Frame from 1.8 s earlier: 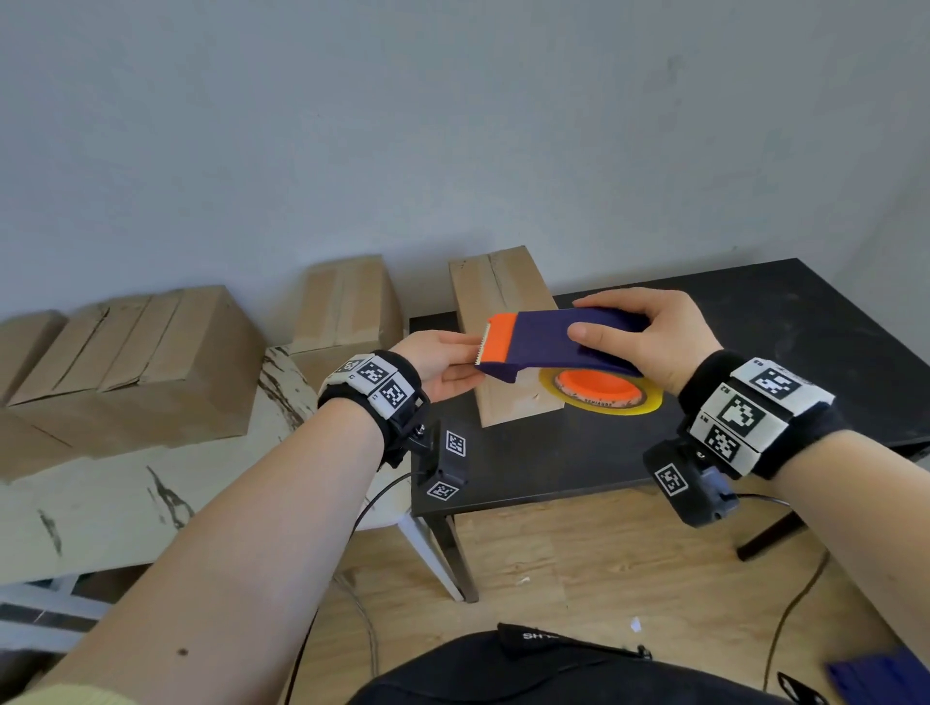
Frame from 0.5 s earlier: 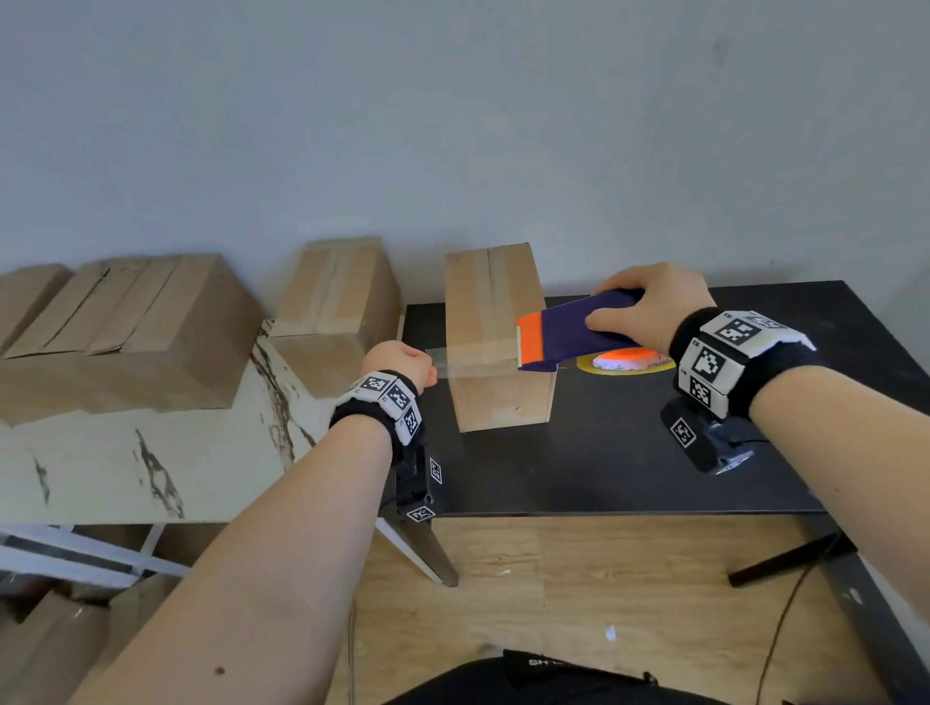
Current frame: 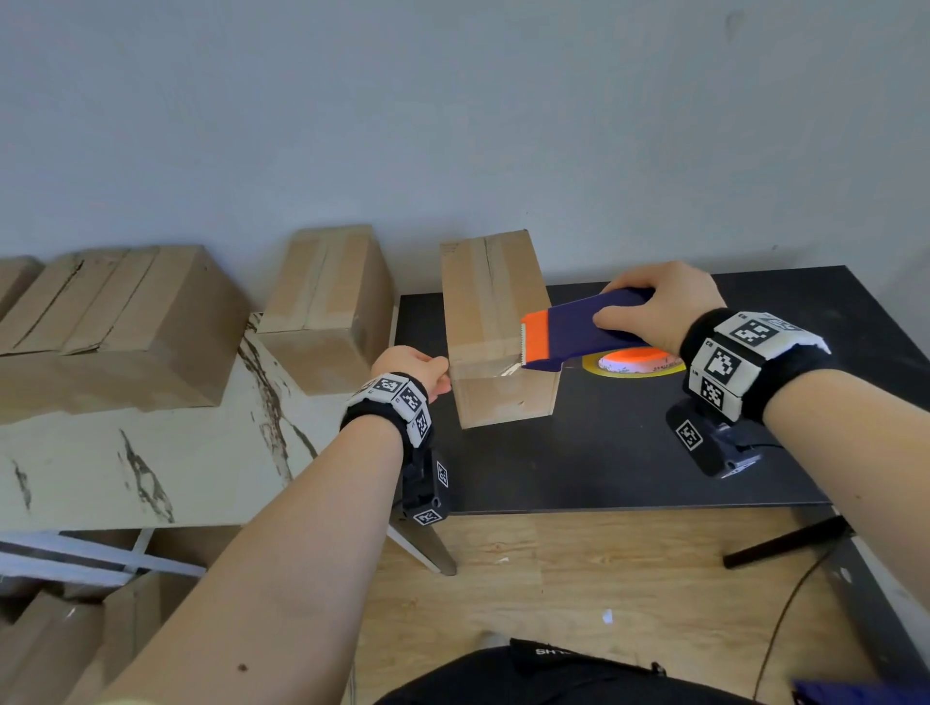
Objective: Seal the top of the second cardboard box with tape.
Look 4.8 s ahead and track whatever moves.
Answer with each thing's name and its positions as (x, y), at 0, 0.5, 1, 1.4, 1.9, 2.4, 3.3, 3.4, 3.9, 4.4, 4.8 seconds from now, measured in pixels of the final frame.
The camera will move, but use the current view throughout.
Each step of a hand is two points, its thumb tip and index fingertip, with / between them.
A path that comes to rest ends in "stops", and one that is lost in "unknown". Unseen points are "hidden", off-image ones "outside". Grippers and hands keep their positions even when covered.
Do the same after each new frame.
orange and blue tape dispenser: (599, 333) (599, 334) (584, 343) (592, 347) (660, 365) (657, 374) (682, 395) (675, 396) (619, 371) (628, 379) (628, 383)
small brown cardboard box: (498, 327) (501, 323) (514, 310) (515, 312) (525, 318) (526, 316) (525, 309) (526, 309) (523, 307) (531, 303) (535, 316)
left hand: (438, 358)/(447, 374) (469, 332)/(458, 331) (478, 318)/(471, 295) (487, 323)/(474, 295) (491, 324)/(480, 293) (528, 326)/(496, 288) (565, 334)/(552, 299) (566, 335)/(551, 299) (567, 340)/(553, 298) (567, 349)/(558, 295) (535, 393)/(516, 295)
right hand: (598, 310)/(596, 304) (598, 310)/(594, 304) (590, 320)/(588, 312) (598, 330)/(602, 315) (663, 348)/(668, 332) (652, 351)/(656, 334) (682, 381)/(686, 362) (668, 378)/(673, 362) (611, 352)/(624, 352) (615, 375)/(638, 372) (614, 390)/(636, 375)

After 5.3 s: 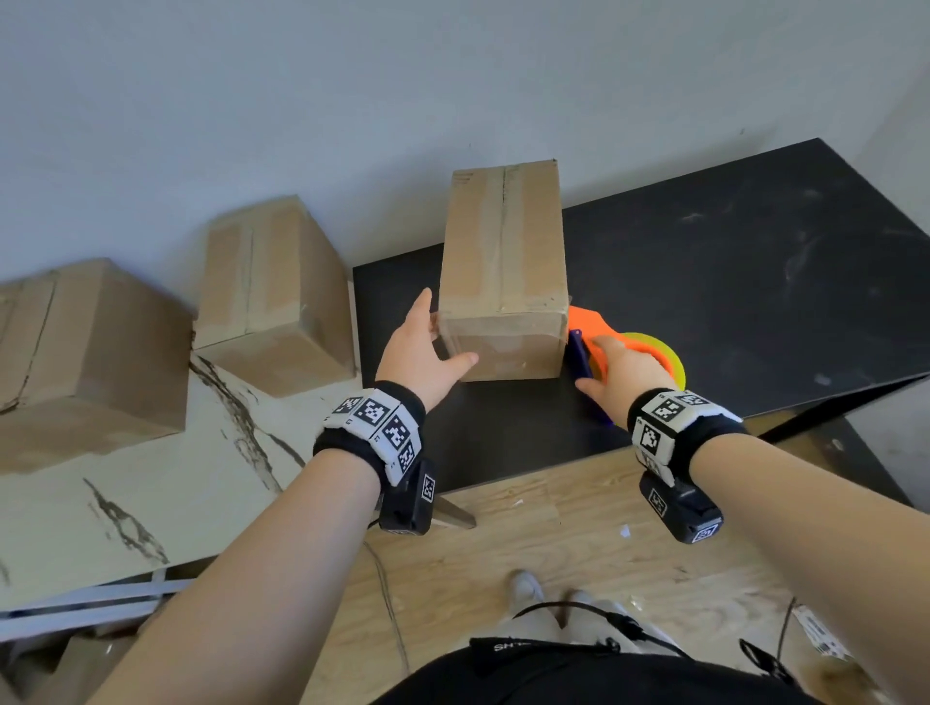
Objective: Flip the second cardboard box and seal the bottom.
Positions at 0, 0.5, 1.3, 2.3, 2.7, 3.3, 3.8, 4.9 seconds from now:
orange and blue tape dispenser: (610, 352) (582, 392) stops
small brown cardboard box: (503, 270) (499, 276) (491, 280) (490, 278) (491, 278) (469, 290) (459, 291) (457, 307)
left hand: (475, 353)/(426, 289) (431, 322)/(451, 309) (447, 320)/(439, 314) (456, 322)/(444, 294) (459, 323)/(443, 293) (455, 341)/(443, 315) (381, 324)/(365, 294) (397, 347)/(367, 313)
right hand: (579, 377)/(598, 343) (579, 310)/(569, 282) (549, 309)/(561, 308) (515, 323)/(551, 304) (513, 324)/(553, 297) (530, 316)/(533, 283) (484, 350)/(493, 303) (461, 304)/(492, 271)

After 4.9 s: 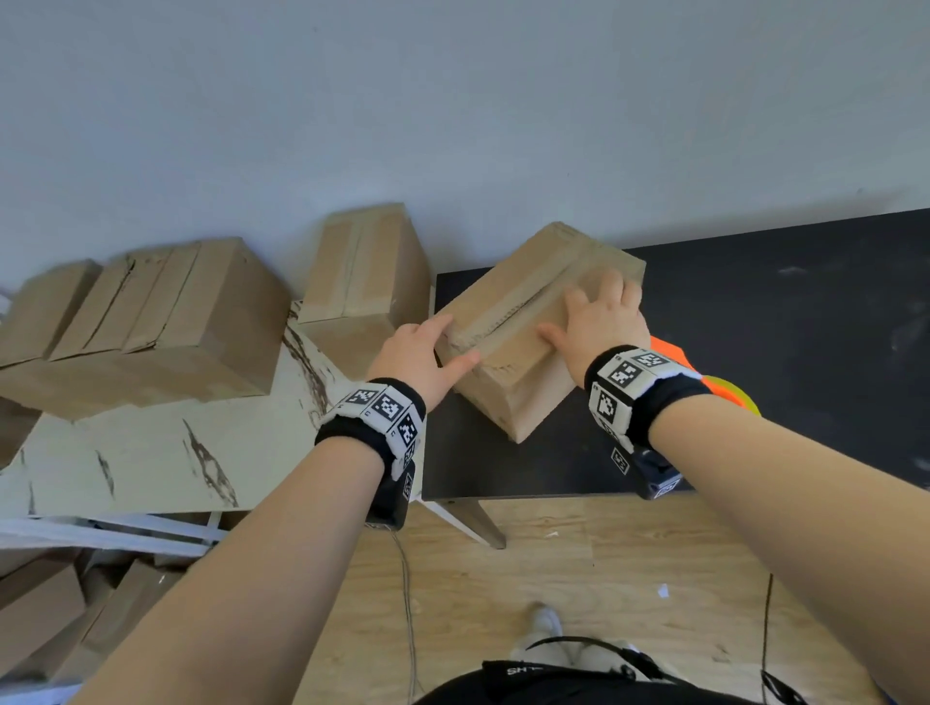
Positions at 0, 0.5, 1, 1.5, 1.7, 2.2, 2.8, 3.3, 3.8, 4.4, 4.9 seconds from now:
orange and blue tape dispenser: (690, 378) (690, 378) (690, 395) (680, 374) (725, 380) (699, 461) (720, 522) (709, 446) (666, 404) (661, 386) (668, 388)
left hand: (475, 350)/(451, 316) (508, 354)/(468, 331) (547, 358)/(544, 315) (554, 334)/(546, 299) (571, 305)/(574, 275) (560, 340)/(568, 322) (457, 334)/(466, 341) (456, 342)/(463, 355) (471, 345)/(473, 362) (473, 342)/(479, 372) (526, 346)/(518, 322)
right hand: (540, 320)/(574, 295) (532, 366)/(552, 316) (638, 427)/(691, 419) (688, 377)/(697, 391) (754, 311)/(763, 361) (708, 302)/(756, 369) (668, 360)/(731, 392) (660, 327)/(731, 341) (649, 324)/(717, 334) (656, 318)/(722, 339) (660, 319)/(718, 339)

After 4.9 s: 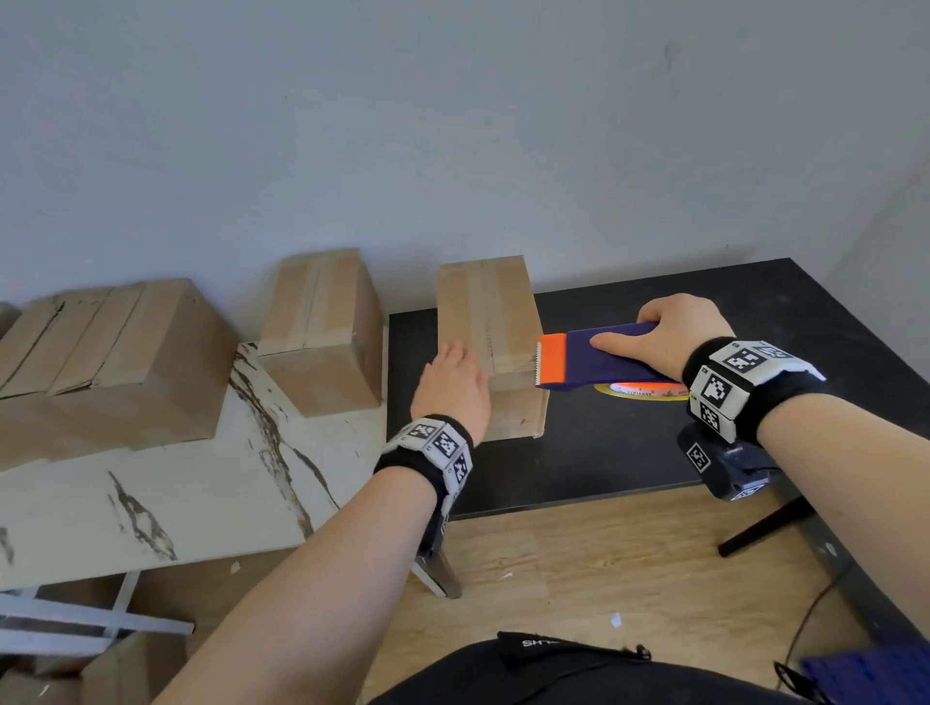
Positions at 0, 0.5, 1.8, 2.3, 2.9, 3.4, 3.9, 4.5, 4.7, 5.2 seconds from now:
orange and blue tape dispenser: (604, 360) (607, 361) (648, 376) (616, 376) (662, 380) (631, 393) (616, 403) (595, 423) stops
small brown cardboard box: (490, 343) (491, 340) (496, 334) (495, 332) (500, 333) (500, 329) (498, 336) (514, 340) stops
left hand: (483, 362)/(474, 344) (534, 383)/(531, 342) (556, 386)/(557, 361) (545, 409)/(548, 370) (547, 401)/(552, 370) (558, 404)/(565, 394) (490, 400)/(436, 340) (456, 380)/(458, 349) (463, 377)/(464, 342) (472, 376)/(461, 345)
right hand: (591, 332)/(637, 347) (594, 332)/(638, 349) (630, 351)/(674, 369) (605, 346)/(643, 353) (621, 350)/(637, 359) (612, 383)/(639, 390) (585, 427)/(614, 438) (576, 370)/(571, 336) (573, 368)/(570, 334) (562, 365)/(568, 335)

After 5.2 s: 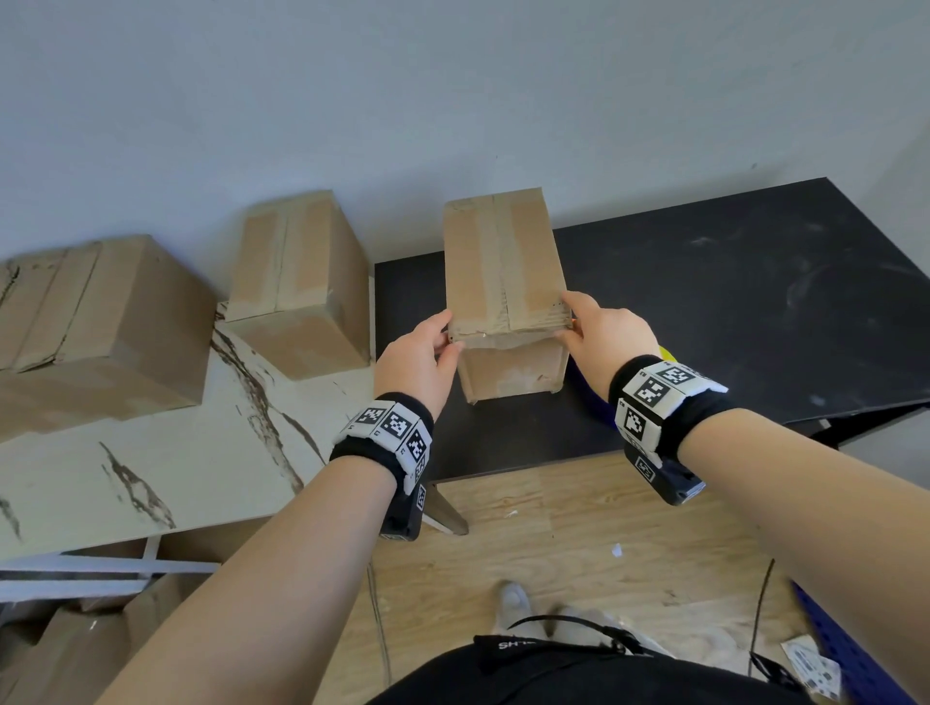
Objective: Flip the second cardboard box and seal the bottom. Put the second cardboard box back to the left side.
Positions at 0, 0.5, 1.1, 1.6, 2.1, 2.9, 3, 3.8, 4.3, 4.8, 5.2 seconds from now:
small brown cardboard box: (506, 294) (505, 294) (504, 293) (483, 294) (393, 272) (378, 256) stops
small brown cardboard box: (119, 324) (119, 324) (119, 324) (119, 324) (119, 324) (119, 324) (119, 324) (119, 324) (142, 327) (154, 379) (231, 422)
left hand: (459, 338)/(446, 303) (454, 332)/(445, 307) (475, 338)/(457, 318) (429, 341)/(437, 311) (324, 326)/(295, 269) (311, 319)/(296, 273) (296, 311)/(278, 263) (21, 363)/(9, 344) (46, 354)/(69, 343) (67, 390)/(65, 371) (180, 433)/(156, 390)
right hand: (559, 323)/(566, 287) (549, 322)/(563, 286) (525, 334)/(566, 305) (531, 320)/(531, 298) (431, 289)/(433, 274) (403, 295)/(409, 244) (378, 288)/(385, 231) (72, 371)/(86, 317) (31, 400)/(129, 323) (101, 458)/(153, 360) (255, 455)/(226, 389)

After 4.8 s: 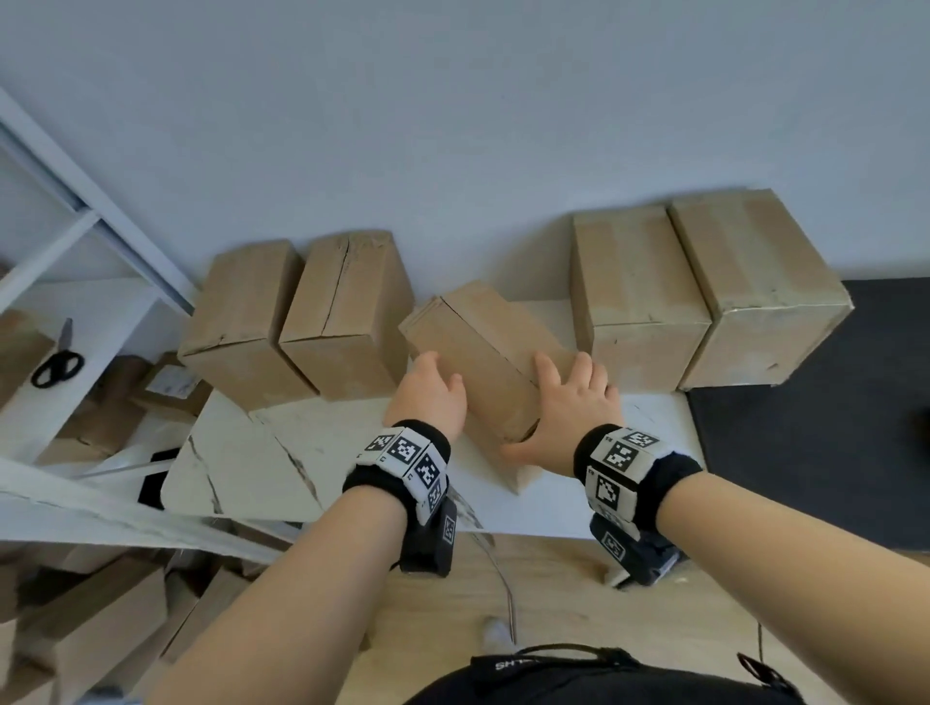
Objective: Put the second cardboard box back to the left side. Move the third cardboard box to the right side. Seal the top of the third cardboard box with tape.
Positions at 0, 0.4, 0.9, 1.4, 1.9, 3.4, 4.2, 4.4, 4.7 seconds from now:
orange and blue tape dispenser: outside outside outside outside outside (617, 406) (665, 415) stops
small brown cardboard box: (487, 371) (583, 430) (617, 446) (604, 450) stops
left hand: (455, 369)/(437, 349) (593, 436)/(542, 384) (672, 421)/(635, 373) outside/(924, 411) outside (509, 394)/(520, 398) (436, 396)/(441, 407) (461, 396)/(449, 413) (468, 396)/(455, 414)
right hand: (499, 446)/(540, 353) (681, 477)/(640, 397) (716, 456)/(701, 389) outside outside (600, 379)/(656, 399) (643, 388)/(720, 400) (639, 389)/(712, 400) (635, 389)/(701, 399)

